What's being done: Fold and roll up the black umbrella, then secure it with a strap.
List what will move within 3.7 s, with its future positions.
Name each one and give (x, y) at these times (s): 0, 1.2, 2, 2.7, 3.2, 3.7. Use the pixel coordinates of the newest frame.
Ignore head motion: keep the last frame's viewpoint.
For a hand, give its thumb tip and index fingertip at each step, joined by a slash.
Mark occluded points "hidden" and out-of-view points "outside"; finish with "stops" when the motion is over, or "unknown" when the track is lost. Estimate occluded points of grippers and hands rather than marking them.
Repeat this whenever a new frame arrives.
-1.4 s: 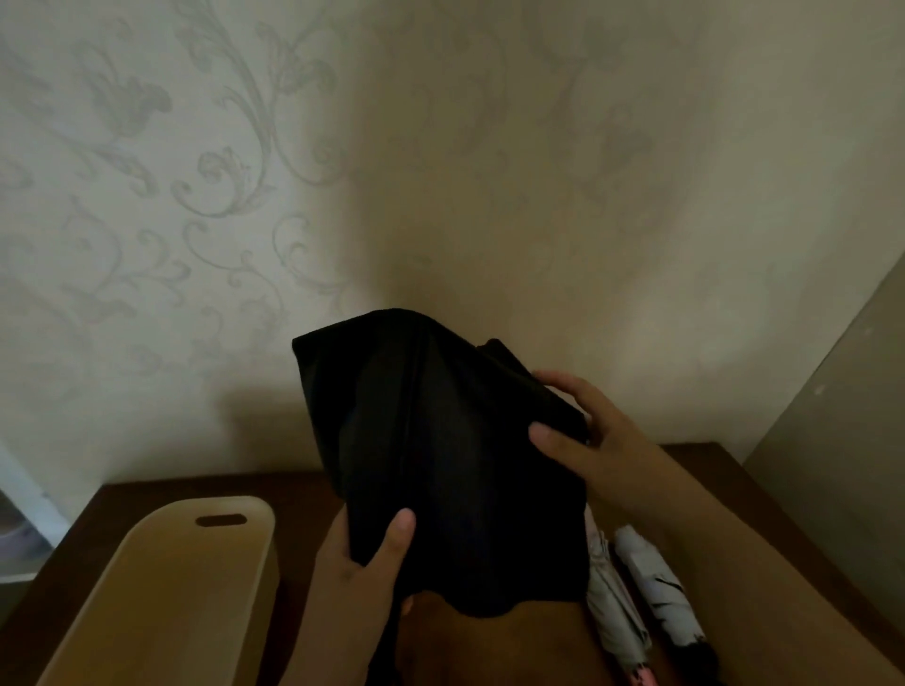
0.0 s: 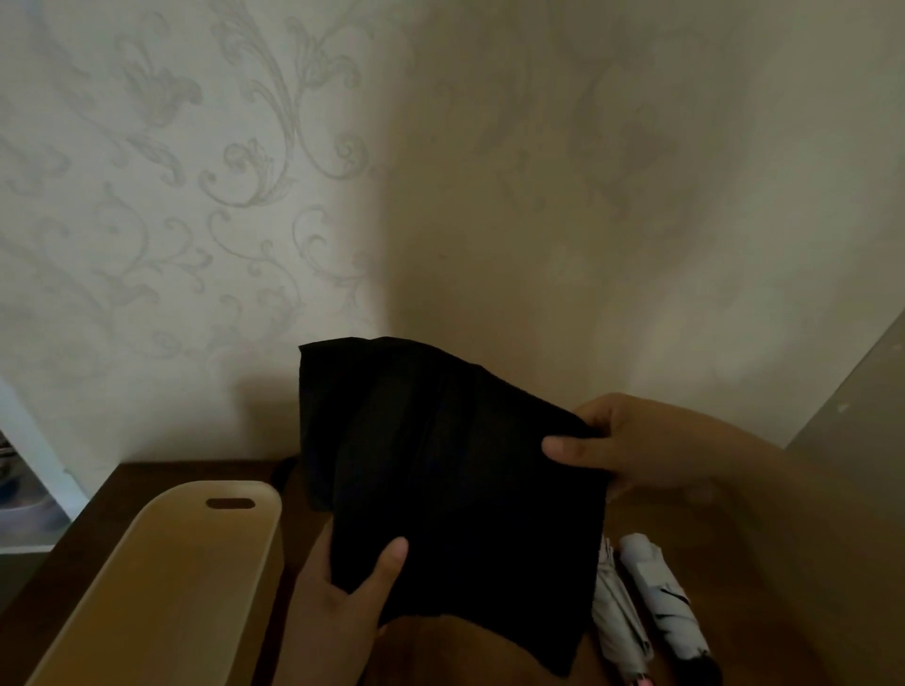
black folding umbrella: (445, 488) (434, 482) (417, 484) (420, 478) (435, 419) (440, 387)
left hand: (403, 522)/(362, 485) (445, 607)/(398, 486) (402, 525)/(354, 488) (392, 522)/(358, 503) (393, 469)/(385, 465) (399, 433)/(376, 423)
right hand: (553, 447)/(540, 470) (473, 375)/(451, 373) (492, 438)/(510, 483) (531, 342)/(533, 399) (577, 288)/(542, 335) (663, 269)/(609, 294)

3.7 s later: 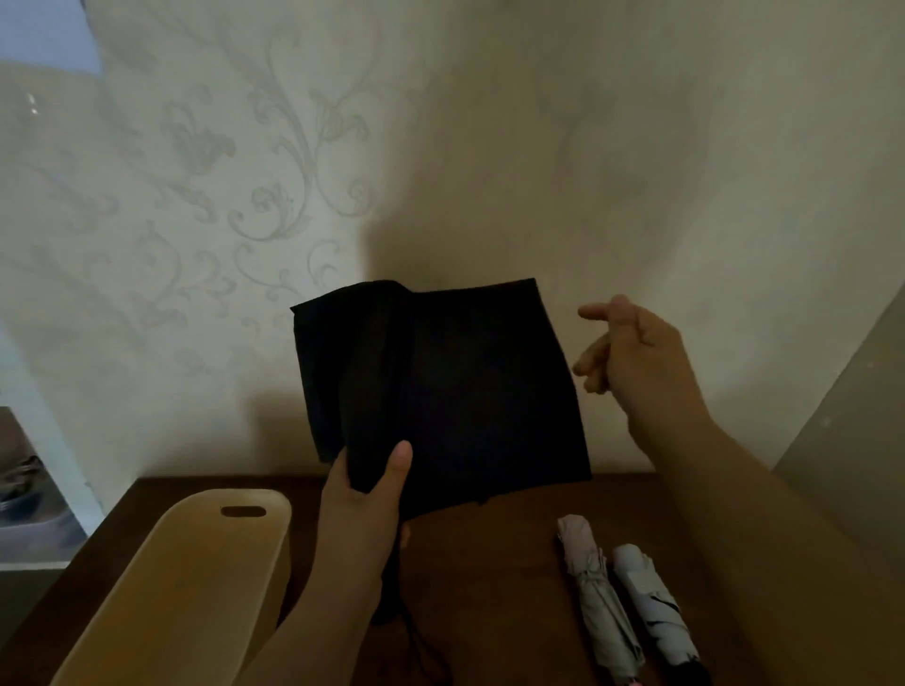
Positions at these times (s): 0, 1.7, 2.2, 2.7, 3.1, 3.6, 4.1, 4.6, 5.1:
black folding umbrella: (436, 393) (858, 348) (583, 289) (629, 224) (652, 203) (617, 232) (622, 233) (641, 239) (628, 254)
right hand: (619, 290)/(578, 311) (720, 217)/(629, 305) (601, 340)/(648, 330) (590, 289)/(624, 277) (595, 250)/(639, 244) (786, 157)/(875, 106) (798, 170)/(737, 199) (823, 185)/(763, 182) (853, 168)/(840, 182)

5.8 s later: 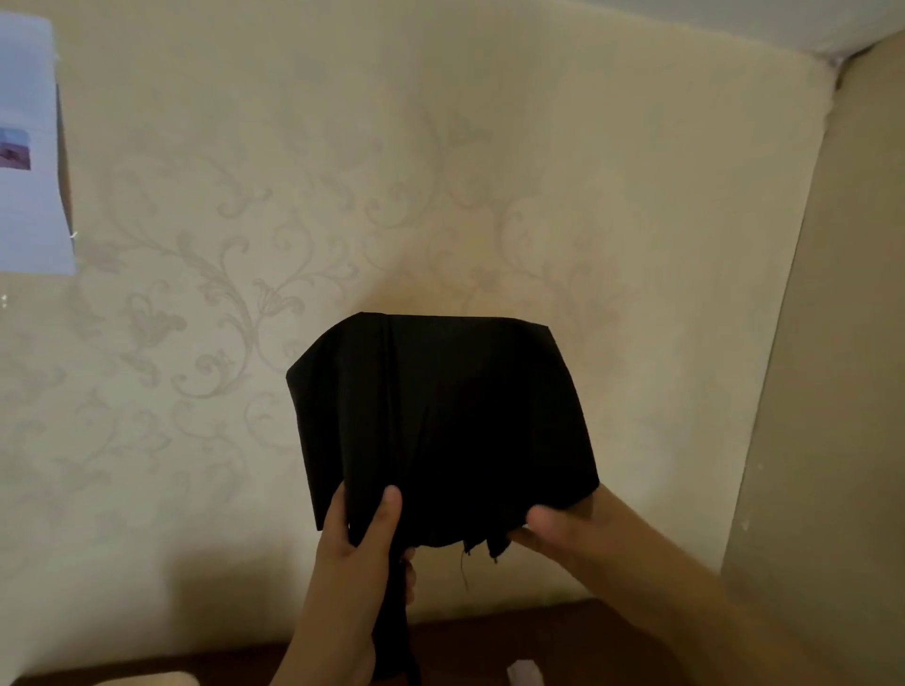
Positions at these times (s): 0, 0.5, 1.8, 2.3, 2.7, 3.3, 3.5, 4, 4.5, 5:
black folding umbrella: (436, 429) (436, 439) (419, 416) (417, 414) (425, 428) (428, 432) (418, 440) (424, 461) (432, 467) (407, 462)
left hand: (389, 486)/(387, 471) (429, 507)/(405, 475) (426, 509)/(394, 464) (431, 502)/(373, 444) (441, 531)/(409, 472) (436, 540)/(368, 462) (425, 541)/(362, 467) (422, 562)/(357, 478) (429, 563)/(358, 482) (417, 556)/(349, 471)
right hand: (514, 508)/(497, 461) (479, 516)/(466, 509) (473, 493)/(471, 495) (451, 492)/(448, 494) (462, 521)/(479, 497) (566, 357)/(541, 374) (542, 375)/(528, 387) (528, 432)/(512, 423) (515, 447)/(523, 436) (521, 423)/(508, 422)

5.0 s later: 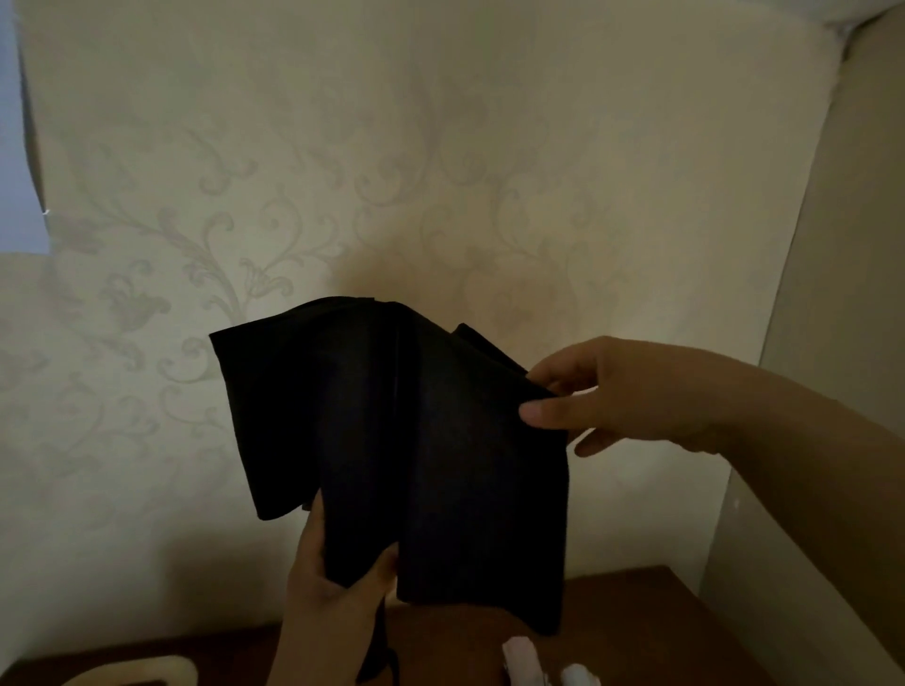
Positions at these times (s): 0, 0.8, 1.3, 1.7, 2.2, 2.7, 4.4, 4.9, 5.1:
black folding umbrella: (400, 446) (398, 440) (408, 422) (418, 409) (441, 417) (438, 429) (396, 504) (457, 451) (499, 430)
left hand: (412, 541)/(341, 456) (405, 528)/(335, 447) (415, 522)/(349, 443) (408, 530)/(352, 443) (421, 534)/(363, 454) (419, 533)/(350, 455) unknown
right hand: (518, 405)/(504, 405) (535, 420)/(512, 406) (542, 410)/(535, 413) (568, 324)/(554, 342) (620, 311)/(599, 321) (577, 368)/(568, 359) (396, 463)/(374, 402) (429, 493)/(464, 464) (460, 474)/(502, 450)

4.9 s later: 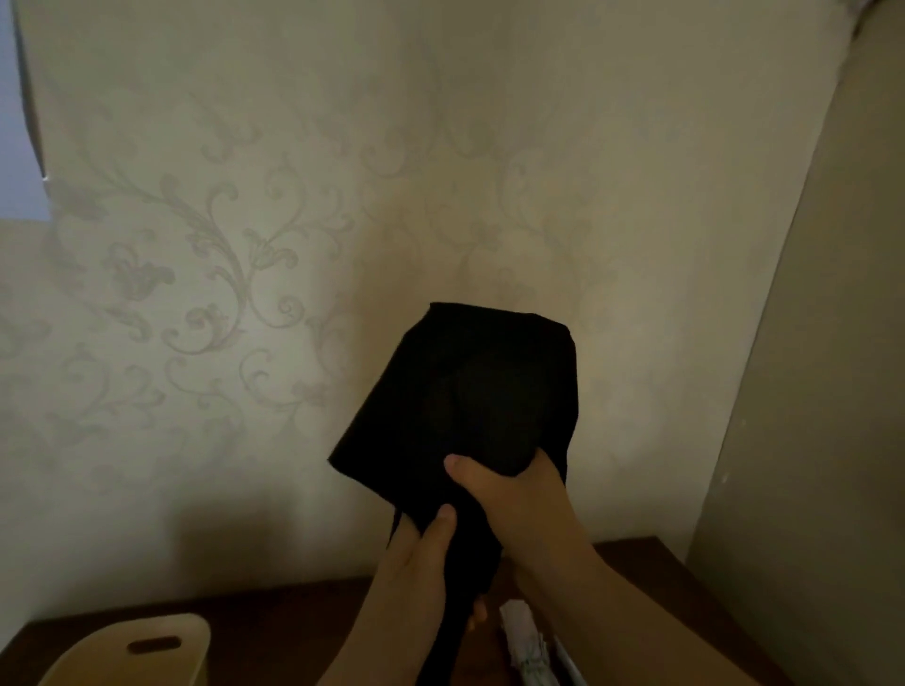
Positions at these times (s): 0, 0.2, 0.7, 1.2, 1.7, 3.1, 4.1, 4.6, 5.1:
black folding umbrella: (467, 417) (507, 398) (473, 399) (459, 402) (459, 432) (431, 429) (435, 461) (433, 427) (441, 416)
right hand: (441, 455)/(474, 427) (470, 438)/(509, 417) (494, 394)/(498, 391) (559, 414)/(540, 391) (485, 487)/(482, 457) (585, 497)/(579, 474) (546, 385)/(565, 397) (549, 355)/(543, 358) (575, 330)/(580, 309)

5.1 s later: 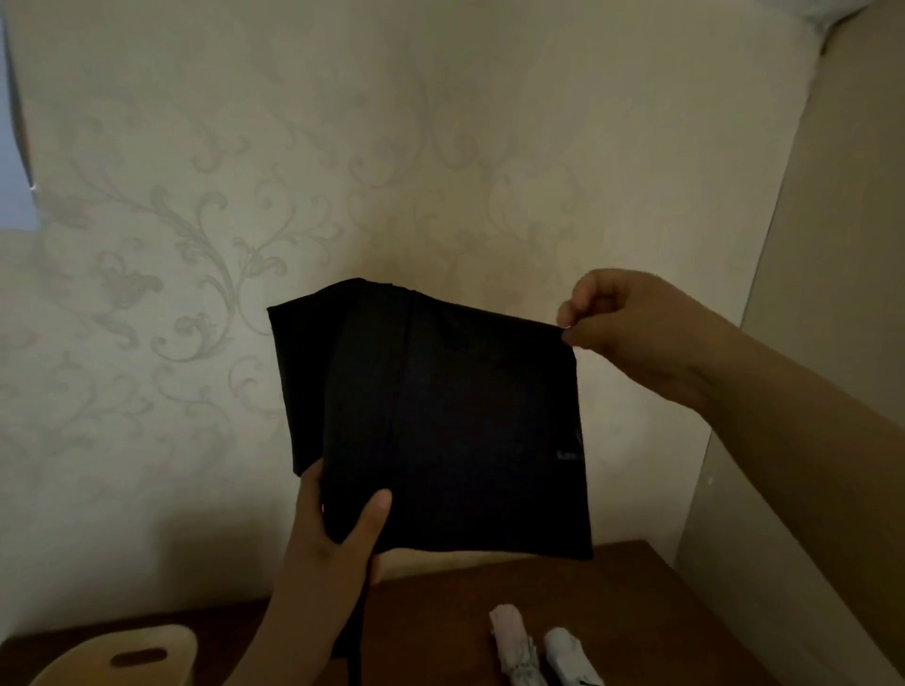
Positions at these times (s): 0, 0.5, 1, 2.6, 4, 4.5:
black folding umbrella: (427, 420) (435, 396) (458, 412) (481, 451) hidden (473, 433)
left hand: (383, 487)/(349, 440) (385, 461)/(343, 430) (401, 489)/(361, 446) (435, 509)/(390, 470) unknown
right hand: (556, 335)/(560, 315) (609, 317)/(572, 339) (570, 289)/(582, 352) (623, 383)/(586, 397) (400, 389)/(366, 418) (457, 457)/(486, 440)

